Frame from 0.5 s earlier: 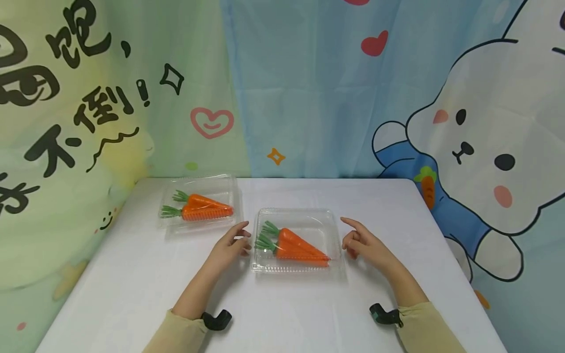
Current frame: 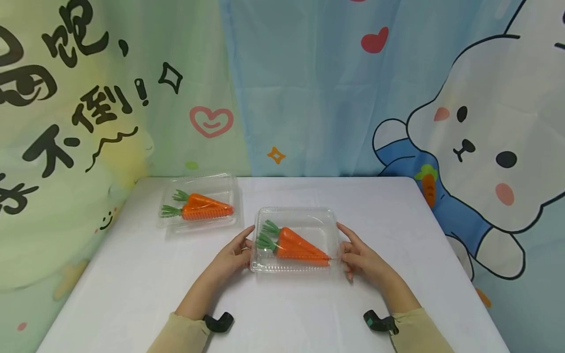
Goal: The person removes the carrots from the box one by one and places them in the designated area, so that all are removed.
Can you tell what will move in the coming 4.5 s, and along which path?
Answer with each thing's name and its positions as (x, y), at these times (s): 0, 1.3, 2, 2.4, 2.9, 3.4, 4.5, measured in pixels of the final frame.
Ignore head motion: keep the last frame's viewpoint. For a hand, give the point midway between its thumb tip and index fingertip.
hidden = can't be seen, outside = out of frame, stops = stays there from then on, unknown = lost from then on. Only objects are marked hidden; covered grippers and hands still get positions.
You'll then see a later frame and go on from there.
clear plastic clamshell box: (296, 240) (294, 239) (294, 239) (295, 239) (295, 238) (297, 235) (298, 226)
right hand: (343, 237) (344, 243) (343, 241) (343, 240) (344, 240) (348, 226) (343, 199)

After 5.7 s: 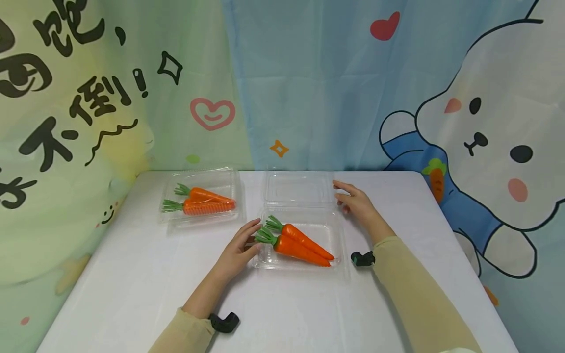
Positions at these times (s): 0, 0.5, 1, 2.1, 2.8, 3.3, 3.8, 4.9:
orange toy carrot: (301, 238) (301, 238) (301, 238) (300, 238) (299, 237) (298, 227) (313, 205) (361, 212)
right hand: (340, 188) (341, 185) (322, 194) (296, 230) (297, 232) (296, 220) (314, 195) (366, 199)

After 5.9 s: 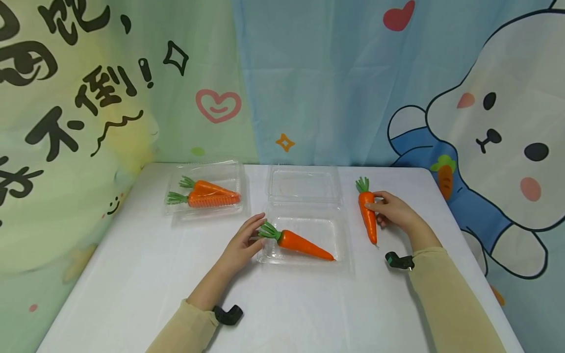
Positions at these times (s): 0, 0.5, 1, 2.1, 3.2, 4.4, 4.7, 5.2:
orange toy carrot: (299, 244) (299, 244) (299, 244) (299, 244) (299, 244) (320, 200) (341, 198) (376, 198)
right hand: (372, 199) (375, 196) (365, 181) (304, 224) (297, 236) (322, 188) (342, 185) (379, 184)

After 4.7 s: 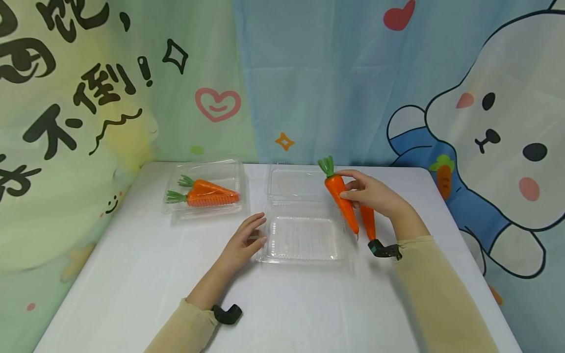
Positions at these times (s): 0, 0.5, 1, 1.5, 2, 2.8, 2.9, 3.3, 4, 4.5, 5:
orange toy carrot: (341, 197) (375, 198) (384, 208) (383, 211) (384, 211) (380, 208) stops
right hand: (342, 184) (378, 184) (388, 194) (387, 197) (389, 197) (366, 180) (360, 179) (346, 179) (344, 180) (347, 181) (354, 194)

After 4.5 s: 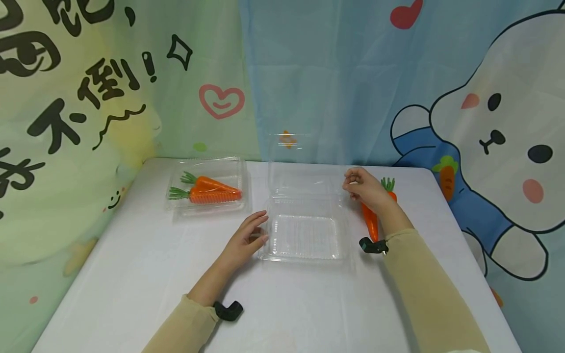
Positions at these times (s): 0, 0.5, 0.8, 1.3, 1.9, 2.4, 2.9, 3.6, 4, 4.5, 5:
clear plastic clamshell box: (305, 210) (306, 216) (305, 225) (305, 228) (305, 228) (305, 228) (306, 215) (312, 186) (314, 179) stops
left hand: (275, 226) (275, 226) (274, 226) (274, 226) (271, 226) (269, 223) (264, 215) (268, 218) (268, 218) (268, 217) (210, 172)
right hand: (349, 180) (356, 193) (357, 204) (354, 227) (353, 237) (352, 237) (353, 221) (355, 190) (356, 186) (358, 171) (298, 172)

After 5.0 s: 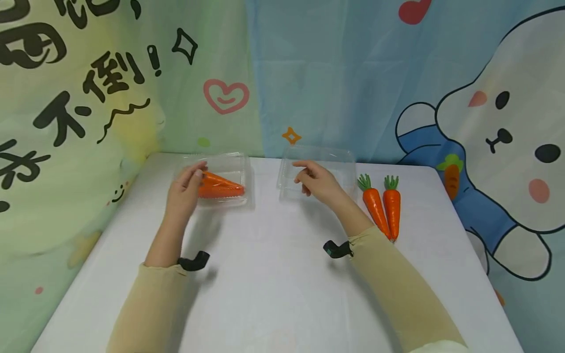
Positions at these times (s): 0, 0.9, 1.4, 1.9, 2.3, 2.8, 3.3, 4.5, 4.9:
clear clamshell box of two carrots: (210, 180) (211, 180) (211, 181) (235, 195) (276, 215) (297, 230) stops
left hand: (214, 167) (183, 175) (183, 174) (199, 183) (238, 200) (259, 212) stops
right hand: (302, 169) (261, 179) (259, 178) (289, 195) (329, 217) (348, 233) (349, 237) stops

